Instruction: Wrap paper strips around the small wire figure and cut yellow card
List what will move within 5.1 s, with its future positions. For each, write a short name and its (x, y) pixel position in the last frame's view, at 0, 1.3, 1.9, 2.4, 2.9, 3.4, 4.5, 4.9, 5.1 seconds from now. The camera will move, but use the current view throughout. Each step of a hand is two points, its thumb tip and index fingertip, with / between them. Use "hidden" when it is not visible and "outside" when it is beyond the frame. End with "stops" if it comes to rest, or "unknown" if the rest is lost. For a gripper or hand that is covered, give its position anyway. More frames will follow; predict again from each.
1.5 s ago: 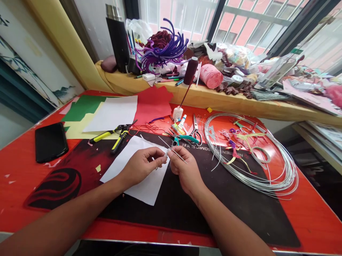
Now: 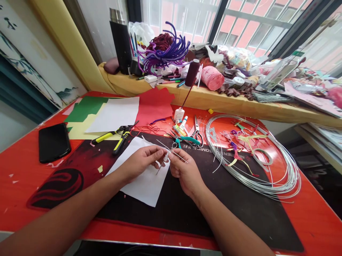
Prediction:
left hand: (167, 152)/(168, 157) (164, 148)/(162, 145) (166, 151)/(163, 147) (166, 152)/(162, 149) (166, 152)/(161, 150) (164, 150)/(160, 147) (164, 148)/(161, 152) (164, 147)/(158, 153) (163, 146)/(158, 153)
right hand: (168, 154)/(171, 156) (163, 157)/(164, 160) stops

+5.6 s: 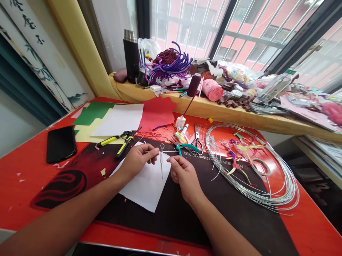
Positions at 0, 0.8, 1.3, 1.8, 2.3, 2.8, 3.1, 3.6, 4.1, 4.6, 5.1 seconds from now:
small wire figure wrapped in white paper: (162, 157) (159, 162) (158, 164) (159, 163) (159, 164) (159, 164) (159, 164) (158, 164) (159, 159) (164, 159) (167, 163)
left hand: (162, 149)/(157, 157) (157, 155)/(156, 158) (156, 156)/(156, 157) (157, 165)/(156, 158) (156, 164)/(156, 158) (157, 164)/(157, 159) (157, 164)/(157, 159) (155, 163)/(156, 158) (152, 153)/(153, 155) (156, 153)/(156, 157) (159, 157)/(158, 162)
right hand: (169, 157)/(168, 162) (172, 156)/(171, 161) (170, 157)/(169, 161) (167, 161)/(166, 166) (163, 171)/(160, 168) (164, 173)/(159, 168) (164, 173)/(159, 169) (164, 173)/(159, 169) (164, 169)/(158, 167) (167, 162)/(165, 161) (166, 163)/(168, 170)

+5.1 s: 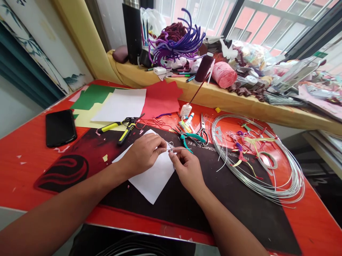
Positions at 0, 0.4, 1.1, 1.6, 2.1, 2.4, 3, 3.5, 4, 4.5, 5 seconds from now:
small wire figure wrapped in white paper: (171, 153) (172, 153) (171, 153) (164, 151) (164, 155) stops
left hand: (163, 146)/(162, 151) (165, 148)/(164, 152) (165, 147)/(165, 151) (158, 142)/(158, 146) (160, 146)/(160, 150) (160, 147)/(160, 150) (160, 144)/(160, 147) (160, 139)/(157, 143) (161, 139)/(154, 143) (160, 141)/(157, 144) (157, 138)/(162, 141)
right hand: (170, 153)/(172, 160) (171, 152)/(171, 159) (171, 152)/(170, 158) (180, 145)/(177, 147) (181, 145)/(177, 147) (182, 144)/(178, 145) (182, 144)/(178, 145) (184, 143)/(179, 145) (184, 143)/(179, 145) (182, 143)/(178, 146) (180, 144)/(177, 147)

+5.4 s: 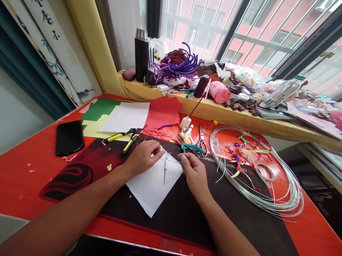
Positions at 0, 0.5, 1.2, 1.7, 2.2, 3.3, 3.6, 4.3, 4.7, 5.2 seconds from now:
small wire figure wrapped in white paper: (165, 165) (166, 165) (167, 165) (167, 164) (166, 165) (162, 166) (164, 166) (171, 166) (175, 161) (173, 158)
left hand: (163, 151)/(156, 155) (159, 147)/(161, 145) (160, 151)/(161, 154) (161, 151)/(162, 154) (163, 149)/(161, 152) (159, 155)/(160, 158) (161, 153)/(161, 157) (165, 151)/(165, 148) (170, 169)/(167, 176) (165, 162)/(162, 165)

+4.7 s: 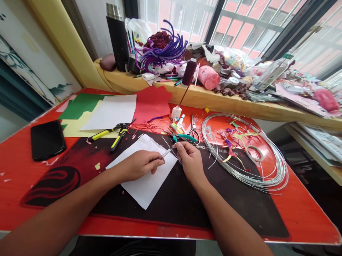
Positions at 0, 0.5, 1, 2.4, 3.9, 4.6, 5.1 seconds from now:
small wire figure wrapped in white paper: (166, 153) (165, 150) (166, 152) (162, 145) (159, 158) stops
left hand: (162, 161)/(160, 169) (157, 154)/(155, 158) (157, 155)/(156, 159) (160, 157)/(151, 167) (159, 173)/(149, 179) (158, 163)/(153, 162) (149, 141)/(144, 144)
right hand: (176, 143)/(173, 149) (175, 143)/(172, 151) (175, 143)/(174, 153) (172, 146)/(172, 152) (170, 154)/(169, 156) (171, 150)/(173, 160) (172, 149)/(180, 165)

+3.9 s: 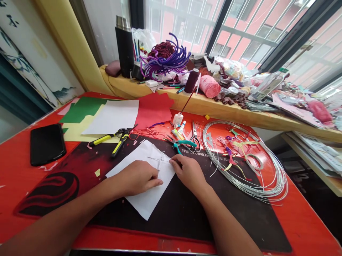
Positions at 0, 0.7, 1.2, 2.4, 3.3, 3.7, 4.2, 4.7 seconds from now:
left hand: (160, 181)/(149, 186) (159, 171)/(155, 169) (151, 147)/(145, 151) (152, 143)/(151, 151) (151, 142)/(148, 146) (150, 141)/(148, 146) (149, 141)/(147, 147) (151, 143)/(148, 149)
right hand: (171, 161)/(170, 163) (173, 157)/(175, 168) (174, 157)/(182, 173) (177, 156)/(183, 166) (181, 154)/(188, 168) (180, 155)/(188, 169) (179, 154)/(186, 169) (176, 156)/(183, 171)

